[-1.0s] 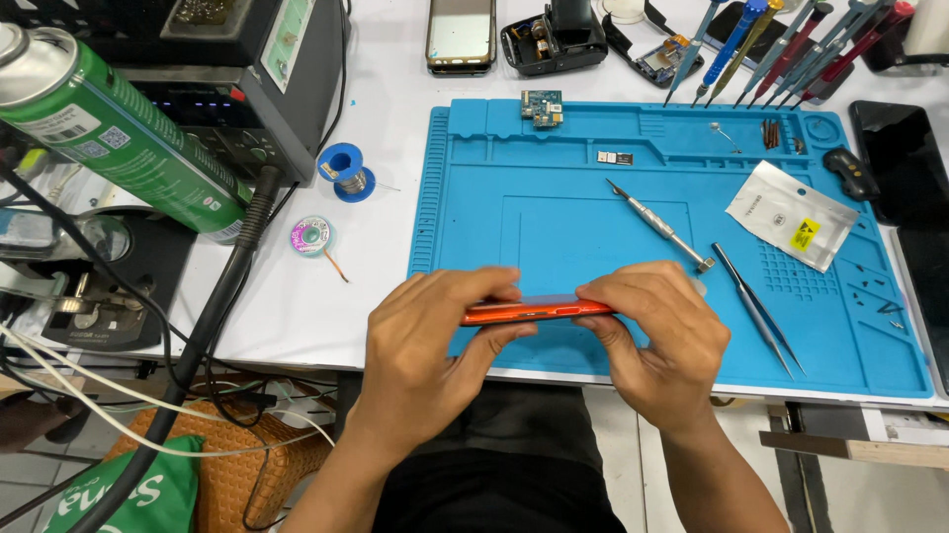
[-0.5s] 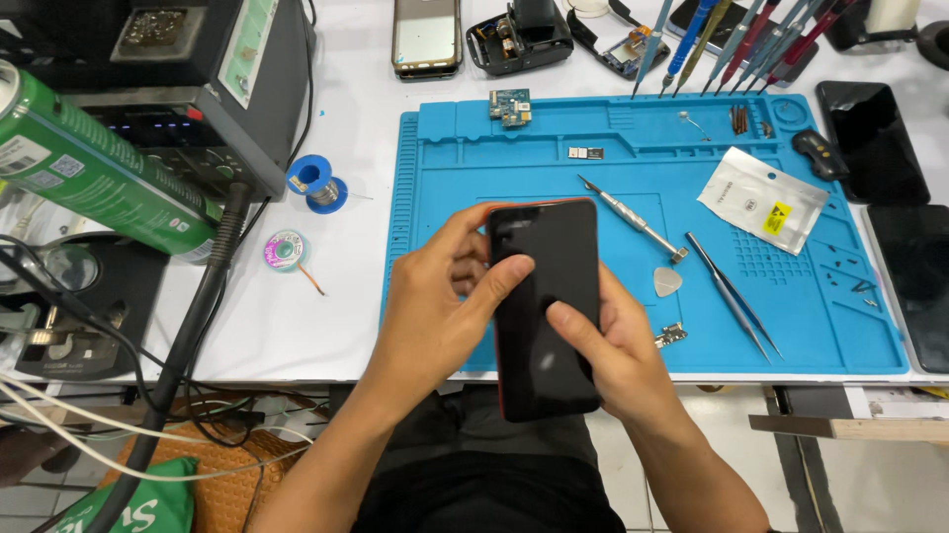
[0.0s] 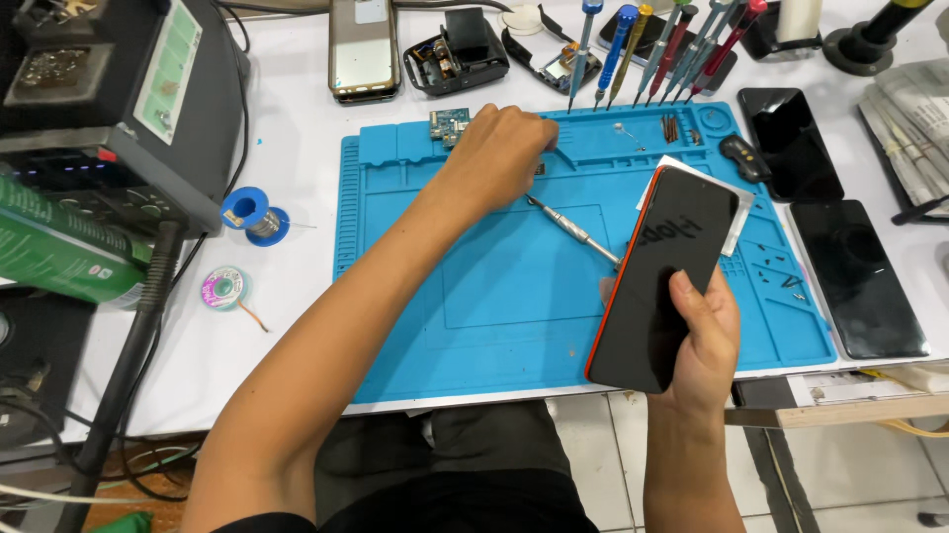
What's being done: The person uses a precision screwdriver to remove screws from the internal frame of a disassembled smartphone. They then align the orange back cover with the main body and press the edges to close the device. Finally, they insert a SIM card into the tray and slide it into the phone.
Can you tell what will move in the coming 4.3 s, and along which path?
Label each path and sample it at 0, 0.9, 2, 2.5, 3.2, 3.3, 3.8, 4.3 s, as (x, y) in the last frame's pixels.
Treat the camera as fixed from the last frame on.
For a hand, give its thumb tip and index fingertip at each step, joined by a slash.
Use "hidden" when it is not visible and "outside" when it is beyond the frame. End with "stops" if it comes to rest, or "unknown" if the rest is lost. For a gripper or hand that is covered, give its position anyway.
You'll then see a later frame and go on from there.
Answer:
orange smartphone with black screen: (661, 280) (657, 274) (621, 292) (610, 295) (578, 304) (570, 305) (551, 319) (539, 320)
SIM card tray: hidden hidden (538, 207) (543, 210) (515, 224) (509, 226) (486, 239) (480, 242)
left hand: (528, 150)/(543, 147) (516, 146)/(533, 160) (520, 191)/(535, 179) (520, 196)/(535, 181) (501, 225)/(509, 207) (496, 227)/(503, 208) (489, 243)/(496, 236) (482, 250)/(478, 248)
right hand: (678, 267)/(671, 249) (671, 268)/(658, 242) (637, 281)/(621, 256) (626, 280)/(612, 247) (593, 286)/(588, 259) (584, 285)/(580, 258) (556, 310)/(553, 262) (537, 314)/(539, 258)

